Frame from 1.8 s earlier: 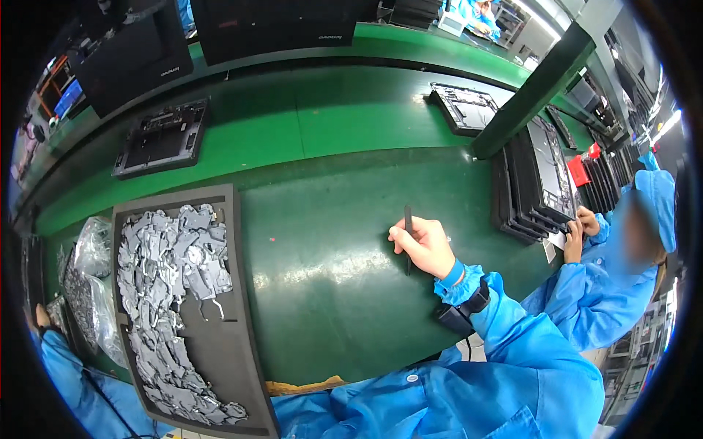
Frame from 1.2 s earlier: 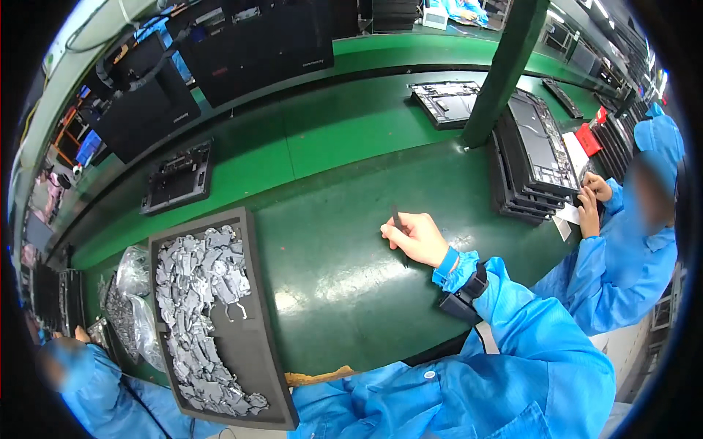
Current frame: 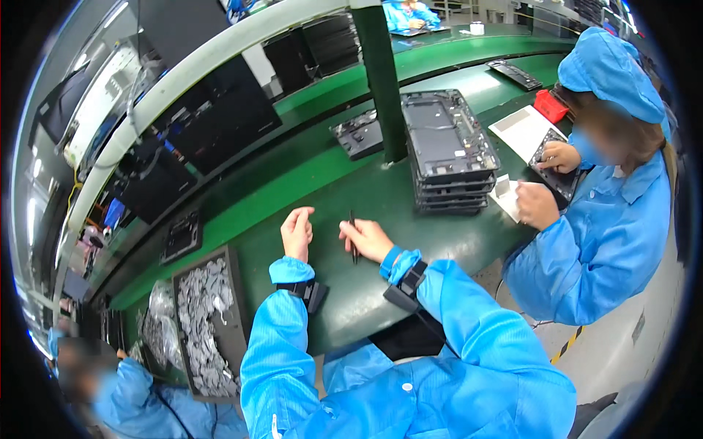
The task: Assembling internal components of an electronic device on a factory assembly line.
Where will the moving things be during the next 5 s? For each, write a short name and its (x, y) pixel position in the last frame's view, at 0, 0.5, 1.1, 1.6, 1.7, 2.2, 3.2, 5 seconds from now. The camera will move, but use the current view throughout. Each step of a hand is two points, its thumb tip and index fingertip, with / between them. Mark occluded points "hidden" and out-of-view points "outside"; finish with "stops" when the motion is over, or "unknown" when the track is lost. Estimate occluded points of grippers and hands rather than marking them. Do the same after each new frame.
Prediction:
black tweezers: (353, 236) (354, 249) (360, 249) (363, 248) (361, 250) (382, 239) (361, 280) (393, 251)
open gray tablet chassis with circuit board: (362, 133) (362, 133) (362, 133) (362, 136) (361, 133) (306, 215) (317, 248) (322, 251)
left hand: (306, 211)/(314, 212) (321, 221)/(326, 223) (316, 173)/(323, 175) (337, 152)/(326, 157) (337, 145)/(333, 149) (256, 191)/(262, 188) (343, 285)/(344, 278) (349, 291)/(357, 271)
right hand: (342, 224)/(343, 238) (341, 242)/(345, 251) (349, 242)/(351, 249) (350, 244)/(353, 248) (352, 243)/(354, 247) (374, 235)/(366, 236) (369, 278)/(361, 272) (381, 255)/(381, 249)

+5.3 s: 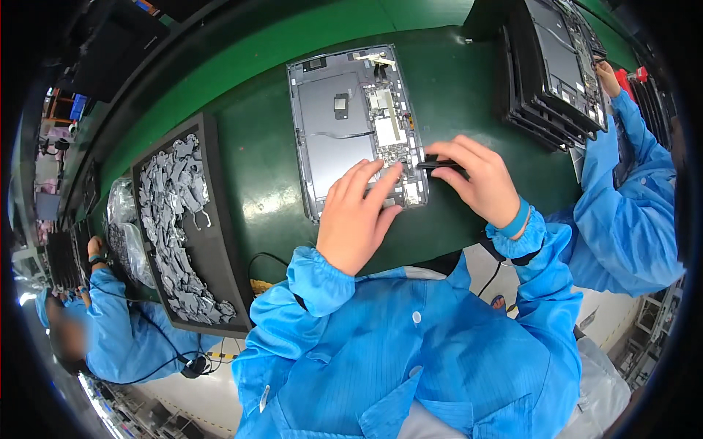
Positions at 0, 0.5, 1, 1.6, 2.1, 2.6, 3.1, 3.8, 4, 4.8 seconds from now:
black tweezers: (440, 165) (415, 174) (449, 136) (455, 130) (476, 133) hidden hidden (429, 77) (430, 84) (444, 82)
open gray tablet chassis with circuit board: (356, 133) (356, 133) (353, 136) (366, 128) (366, 128) (366, 128) (366, 128) (370, 135) stops
small gray component with cable: hidden hidden hidden (180, 210) (172, 199) (231, 266) (396, 183) (321, 103) (321, 96) (380, 72)
left hand: (391, 208)/(398, 174) (394, 213)/(393, 182) (313, 186)/(292, 160) (189, 205)/(180, 208) (181, 207)/(171, 203) (234, 268)/(228, 262) (369, 181)/(392, 172) (312, 99)/(314, 93) (327, 101)/(324, 79) (377, 84)/(386, 59)
right hand: (440, 169)/(436, 153) (426, 177)/(420, 171) (432, 144)/(432, 123) (436, 128)/(438, 139) (449, 134)/(446, 139) (322, 343)/(309, 341) (420, 160)/(403, 139) (407, 81)/(418, 79) (412, 83)/(416, 81) (436, 81)/(433, 79)

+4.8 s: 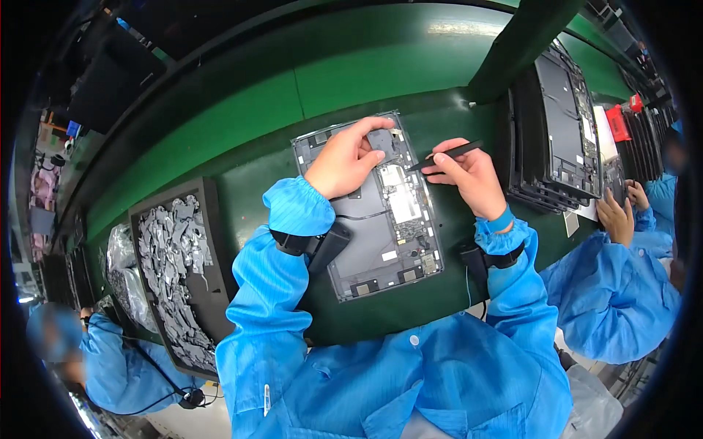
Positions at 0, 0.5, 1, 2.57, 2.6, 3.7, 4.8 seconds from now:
left hand: (378, 155)/(388, 128) (379, 155)/(390, 126) (395, 171)/(392, 163) (394, 173)/(392, 160) (394, 173)/(392, 160) (392, 172)/(395, 156) (394, 173)/(406, 156)

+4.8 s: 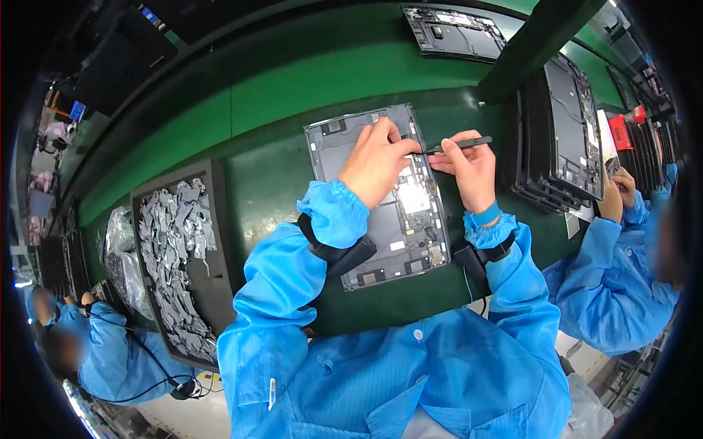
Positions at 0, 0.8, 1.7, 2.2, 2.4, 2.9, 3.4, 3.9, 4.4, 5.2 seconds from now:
black tweezers: (456, 146) (492, 134) (420, 153) (429, 159) (441, 148) (413, 172) (415, 175) (480, 204) (439, 234) (441, 226)
open gray tablet chassis with circuit board: (380, 198) (380, 198) (380, 198) (365, 188) (325, 138) (237, 78) (208, 102) stops
open gray tablet chassis with circuit board: (454, 33) (454, 33) (454, 33) (454, 33) (454, 33) (454, 33) (433, 27) (407, 94) (390, 200) (380, 186)
small gray component with cable: hidden hidden hidden (388, 104) (320, 56) hidden hidden hidden hidden hidden
left hand: (405, 164)/(417, 148) (405, 164)/(417, 149) (394, 157)/(407, 140) (315, 164)/(299, 152) (259, 117)/(268, 114) (201, 87)/(185, 102) (358, 40)/(340, 43) (313, 45)/(318, 41) (371, 122)/(373, 109) (398, 260)/(419, 231)
right hand: (444, 141)/(448, 140) (475, 135)/(472, 132) (434, 159)/(425, 148) (407, 163)/(409, 166) (420, 149)/(414, 146) (396, 179)/(395, 183) (397, 182)/(394, 184) (455, 197)/(440, 203) (439, 239)/(427, 229) (436, 233)/(430, 223)

